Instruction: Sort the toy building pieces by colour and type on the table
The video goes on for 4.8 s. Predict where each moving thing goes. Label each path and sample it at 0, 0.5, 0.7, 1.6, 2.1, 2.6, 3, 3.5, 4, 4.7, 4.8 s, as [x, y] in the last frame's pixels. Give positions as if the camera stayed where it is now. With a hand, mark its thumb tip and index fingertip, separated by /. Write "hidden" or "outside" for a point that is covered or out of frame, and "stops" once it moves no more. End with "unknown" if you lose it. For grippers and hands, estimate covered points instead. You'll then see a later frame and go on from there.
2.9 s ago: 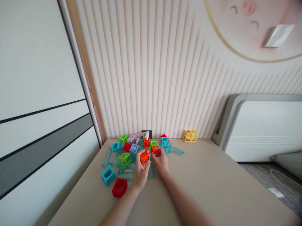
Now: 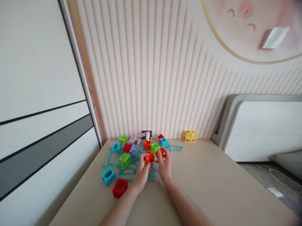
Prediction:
orange cube block: [149, 158] [146, 155] [145, 157] [143, 160] stops
orange cube block: [161, 153] [159, 153] [155, 154] [151, 155] [148, 153] [147, 153] [147, 153] [147, 154] [147, 153] [151, 156] [151, 157]
orange cube block: [147, 145] [147, 145] [147, 145] [147, 145] [147, 145] [146, 143] [149, 142] [151, 140] [152, 137] [165, 154] [163, 155]
left hand: [151, 160]/[148, 155] [148, 157]/[145, 151] [148, 158]/[145, 150] [149, 160]/[145, 155] [145, 157]/[141, 155] [145, 157]/[140, 156] [144, 157]/[140, 156] [145, 157]/[140, 156] [145, 157]/[141, 156] [146, 156]/[140, 152] [146, 157]/[139, 151]
right hand: [159, 151]/[160, 147] [157, 156]/[161, 147] [155, 158]/[158, 148] [153, 160]/[153, 153] [157, 147]/[155, 143] [146, 144]/[146, 143] [149, 141]/[150, 142] [150, 140]/[152, 140] [151, 139]/[153, 137] [160, 158]/[164, 157] [159, 161]/[162, 158]

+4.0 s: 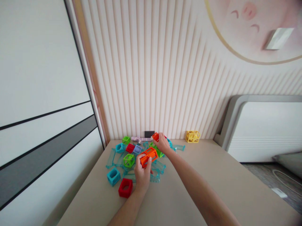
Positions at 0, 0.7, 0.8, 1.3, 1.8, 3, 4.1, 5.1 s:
orange cube block: [144, 159] [147, 159] [148, 159] [152, 159] [152, 160] [155, 160] [153, 160] [167, 160]
orange cube block: [152, 154] [156, 156] [157, 157] [161, 156] [161, 158] [163, 157] [161, 157] [173, 153]
orange cube block: [156, 137] [170, 154] [169, 156] [169, 154] [171, 156] [171, 155] [170, 154] [178, 147]
left hand: [150, 157]/[145, 156] [151, 157]/[144, 153] [151, 157]/[144, 151] [157, 162]/[147, 150] [157, 164]/[148, 152] [160, 164]/[149, 151] [158, 163]/[151, 154] [154, 161]/[154, 159]
right hand: [154, 139]/[156, 137] [165, 159]/[168, 158] [164, 161]/[167, 158] [169, 160]/[167, 154] [170, 163]/[170, 158] [165, 159]/[167, 153] [164, 160]/[165, 155] [178, 151]/[175, 150]

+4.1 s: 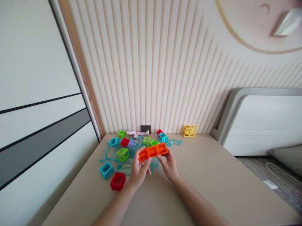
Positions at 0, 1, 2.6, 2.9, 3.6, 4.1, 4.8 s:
orange cube block: [143, 154] [160, 154] hidden hidden [205, 135] [201, 132] [200, 133]
orange cube block: [152, 151] [166, 147] hidden hidden [206, 131] [202, 128] [201, 128]
orange cube block: [162, 149] [172, 141] [153, 159] [151, 152] [208, 126] [202, 124] [202, 124]
left hand: [150, 157]/[145, 148] [147, 155]/[147, 153] [149, 166]/[146, 154] [149, 161]/[144, 152] unknown
right hand: [158, 154]/[159, 149] [172, 145]/[170, 144] [158, 163]/[158, 151] [149, 166]/[153, 150] [203, 132]/[206, 131] [198, 130]/[201, 127] [162, 154]/[156, 153]

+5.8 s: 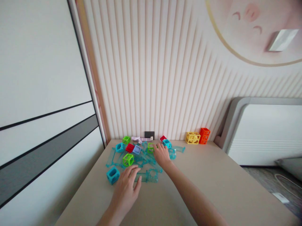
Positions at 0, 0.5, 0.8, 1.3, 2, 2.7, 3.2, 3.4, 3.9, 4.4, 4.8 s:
lime green cube block: [159, 150] [159, 150] [159, 150] [162, 149] [167, 157] [155, 162] [160, 160] [160, 160] [160, 153] [159, 154] [157, 150]
lime green cube block: [151, 148] [155, 142] [158, 142] [166, 141] [172, 148] [162, 154] [170, 150] [170, 150] [168, 147] [166, 150] [166, 147]
left hand: [139, 176]/[140, 169] [158, 180]/[163, 173] [163, 169]/[165, 170] [161, 167]/[164, 158] [165, 167]/[163, 155] [154, 161]/[154, 156] [159, 159]/[159, 158] [159, 158]/[158, 158] [158, 158]/[152, 150] stops
right hand: [155, 151]/[153, 146] [157, 148]/[155, 142] [160, 148]/[160, 142] [166, 146]/[166, 146] [172, 153]/[170, 151] [159, 164]/[160, 156] [167, 156]/[167, 156] [166, 155]/[166, 154] [171, 154]/[166, 151] [167, 155]/[164, 155] [164, 158]/[162, 151]

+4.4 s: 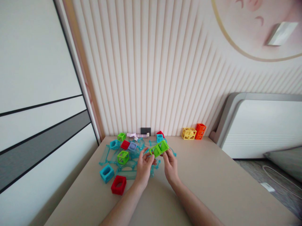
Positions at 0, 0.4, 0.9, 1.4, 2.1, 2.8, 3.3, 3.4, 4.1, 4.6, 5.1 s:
lime green cube block: [155, 151] [154, 146] [151, 150] [150, 154] [151, 153] [153, 156] [146, 157] [145, 158] [149, 153] [147, 150] [147, 151]
lime green cube block: [163, 146] [162, 144] [161, 147] [162, 149] [161, 151] [162, 153] [158, 160] [157, 162] [157, 159] [156, 154] [158, 157]
left hand: [154, 154]/[148, 148] [153, 154]/[149, 147] [151, 155]/[149, 151] [150, 157]/[149, 152] [147, 150]/[143, 149] [153, 160]/[151, 151] [146, 154]/[143, 147] [146, 154]/[143, 147] [144, 152]/[142, 145] [147, 151]/[143, 145] [147, 152]/[146, 145]
right hand: [164, 152]/[160, 152] [161, 154]/[159, 148] [163, 153]/[158, 157] [166, 151]/[160, 154] [163, 152]/[158, 153] [168, 151]/[163, 158] [162, 156]/[160, 154] [161, 157]/[158, 152] [162, 154]/[160, 147] [159, 154]/[157, 148] [160, 154]/[156, 148]

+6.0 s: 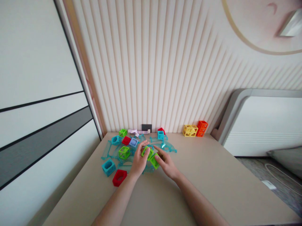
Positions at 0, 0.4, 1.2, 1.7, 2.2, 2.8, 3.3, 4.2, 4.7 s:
lime green cube block: [148, 153] [147, 150] [146, 149] [149, 148] [150, 153] [151, 159] [145, 161] [106, 153] [119, 153]
lime green cube block: [154, 161] [157, 156] [156, 149] [158, 151] [155, 150] [153, 149] [147, 149] [105, 143] [119, 142]
lime green cube block: [124, 153] [124, 153] [124, 153] [124, 153] [124, 153] [124, 153] [124, 153] [127, 148] [137, 139]
left hand: [149, 147]/[147, 142] [149, 148]/[148, 142] [150, 147]/[147, 143] [153, 153]/[141, 137] unknown
right hand: [155, 155]/[152, 146] [157, 152]/[155, 144] [157, 156]/[151, 150] [156, 156]/[160, 143] [156, 157]/[154, 152] [157, 156]/[153, 153] [154, 159]/[150, 152] [131, 146]/[129, 148] [141, 137]/[139, 139]

